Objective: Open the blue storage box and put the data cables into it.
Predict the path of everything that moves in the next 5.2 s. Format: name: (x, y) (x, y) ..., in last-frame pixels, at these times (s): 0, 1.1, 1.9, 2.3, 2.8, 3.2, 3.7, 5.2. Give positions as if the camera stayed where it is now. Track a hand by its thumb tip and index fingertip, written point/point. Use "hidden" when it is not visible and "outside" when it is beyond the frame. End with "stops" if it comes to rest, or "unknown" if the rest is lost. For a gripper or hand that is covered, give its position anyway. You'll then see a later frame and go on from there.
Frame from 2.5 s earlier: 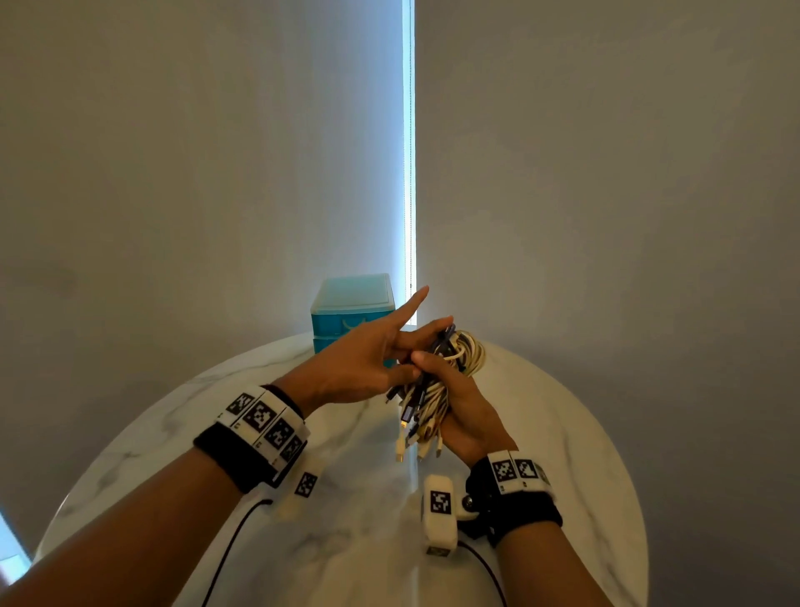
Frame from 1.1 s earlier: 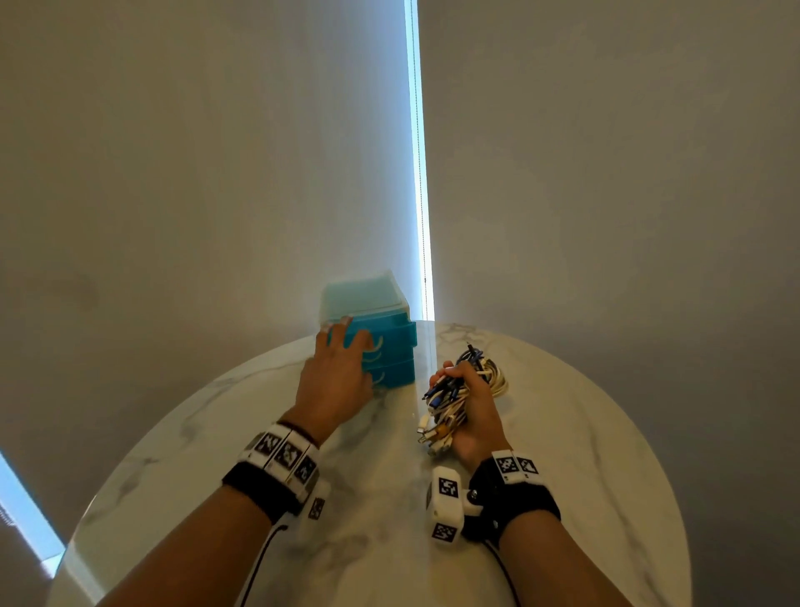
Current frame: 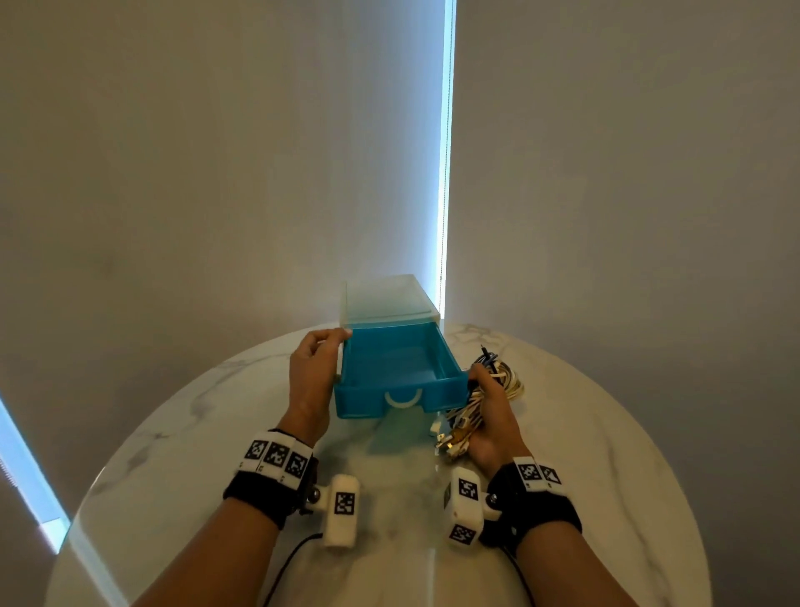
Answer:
bundle of data cables: (478, 398) (489, 276) (392, 361) (395, 358) (400, 368) (408, 368) (413, 366) (379, 368)
blue storage box with drawers: (392, 350) (377, 354) (355, 351) (352, 354) (359, 353) (359, 355) (362, 351) (372, 344)
left hand: (342, 332)/(347, 335) (344, 341)/(380, 345) (346, 330)/(382, 334) (356, 331)/(390, 337) (374, 341)/(397, 348) (379, 345)/(394, 347) (376, 342)/(394, 346) (371, 345)/(389, 340)
right hand: (459, 370)/(449, 377) (457, 291)/(476, 289) (355, 371)/(382, 378) (353, 352)/(386, 361) (370, 305)/(405, 352) (384, 324)/(418, 339) (405, 313)/(420, 322) (380, 455)/(376, 339)

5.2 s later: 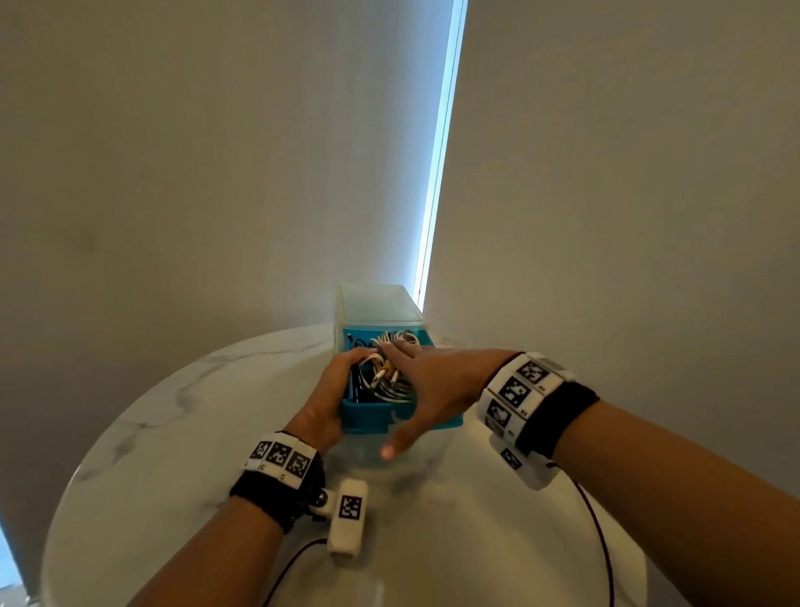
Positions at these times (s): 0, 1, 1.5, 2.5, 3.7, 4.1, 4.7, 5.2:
bundle of data cables: (385, 370) (379, 352) (381, 355) (383, 354) (379, 337) (390, 335) (386, 334) (382, 331)
left hand: (376, 349)/(389, 345) (361, 321)/(382, 311) (358, 323)/(382, 308) (357, 335)/(379, 309) (382, 317)/(381, 310) (378, 326)/(382, 314) (388, 323)/(382, 310) (392, 352)/(379, 309)
right hand: (386, 447)/(379, 344) (392, 411)/(379, 332) (400, 414)/(388, 327) (395, 402)/(377, 338) (389, 375)/(392, 336) (404, 365)/(409, 340) (405, 360)/(406, 345) (401, 351)/(403, 331)

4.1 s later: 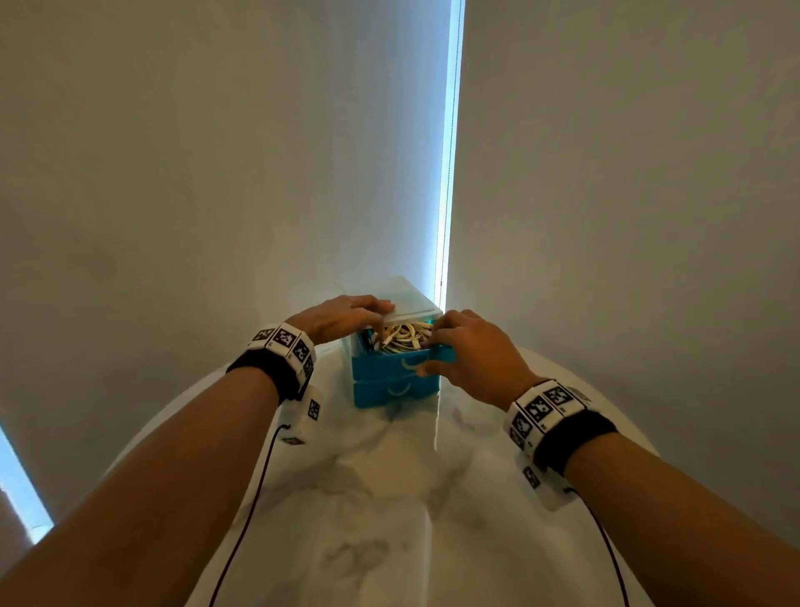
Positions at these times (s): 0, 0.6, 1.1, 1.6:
left hand: (388, 326)/(393, 312) (399, 322)/(394, 309) (404, 355)/(391, 307) (397, 333)/(389, 309)
right hand: (417, 369)/(423, 339) (419, 362)/(421, 345) (415, 352)/(417, 330) (445, 363)/(451, 366)

